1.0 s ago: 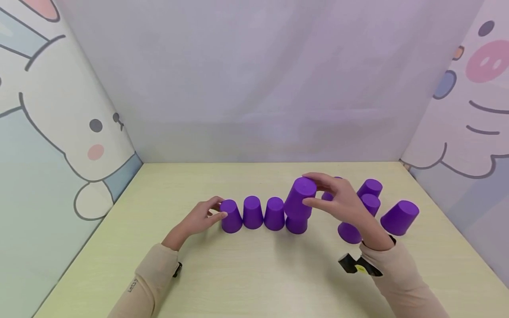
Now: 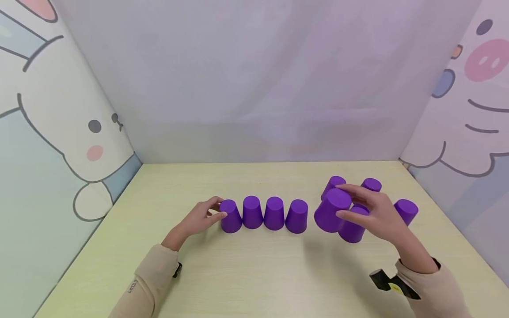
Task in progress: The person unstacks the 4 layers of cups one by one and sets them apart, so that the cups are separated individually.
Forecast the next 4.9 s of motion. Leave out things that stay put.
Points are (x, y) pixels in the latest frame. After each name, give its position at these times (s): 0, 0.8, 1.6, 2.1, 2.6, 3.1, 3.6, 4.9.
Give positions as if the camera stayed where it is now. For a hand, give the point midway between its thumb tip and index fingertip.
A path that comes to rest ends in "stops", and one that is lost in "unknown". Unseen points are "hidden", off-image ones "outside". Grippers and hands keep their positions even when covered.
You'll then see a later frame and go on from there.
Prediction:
purple plastic cup: (332, 210) (367, 221) (389, 232) (382, 234) stops
right hand: (340, 203) (379, 215) (404, 226) (394, 228) (402, 219) (390, 207) (362, 202) (296, 205)

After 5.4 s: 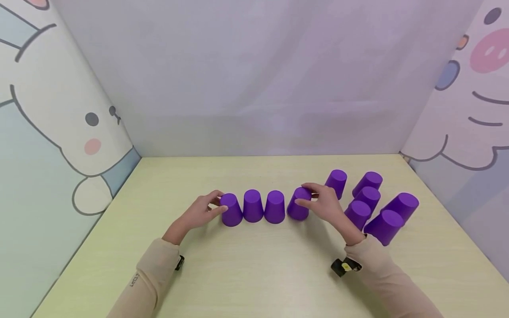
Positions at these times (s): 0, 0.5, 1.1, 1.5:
purple plastic cup: (299, 204) (303, 191) (308, 180) (316, 180)
purple plastic cup: (336, 183) (336, 183) (336, 183) (349, 181)
right hand: (301, 195) (305, 179) (311, 168) (321, 168)

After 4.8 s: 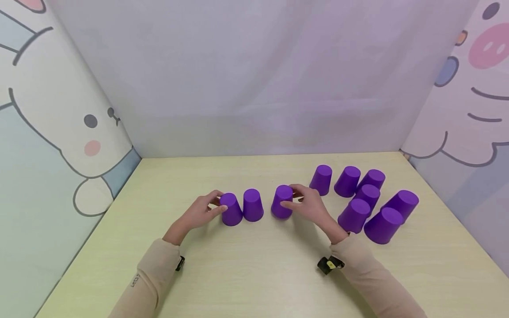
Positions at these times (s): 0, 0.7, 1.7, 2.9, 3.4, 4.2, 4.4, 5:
purple plastic cup: (282, 201) (308, 193) (326, 195) hidden (328, 193) stops
right hand: (285, 197) (314, 188) (332, 188) (304, 184) (275, 189) (251, 198) (250, 199) (259, 197)

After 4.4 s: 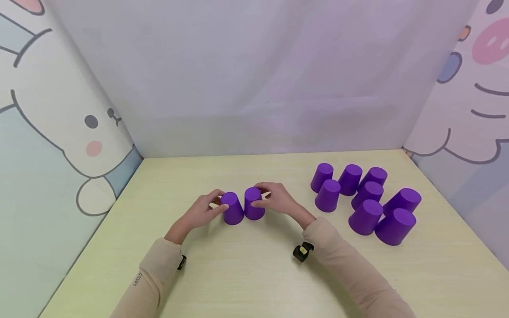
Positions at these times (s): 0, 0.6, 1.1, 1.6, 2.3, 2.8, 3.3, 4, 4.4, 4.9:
purple plastic cup: (254, 203) (264, 202) (277, 201) (295, 203) (318, 206) (331, 213) (334, 215) stops
right hand: (251, 199) (260, 197) (276, 196) (297, 197) (324, 201) (337, 209) stops

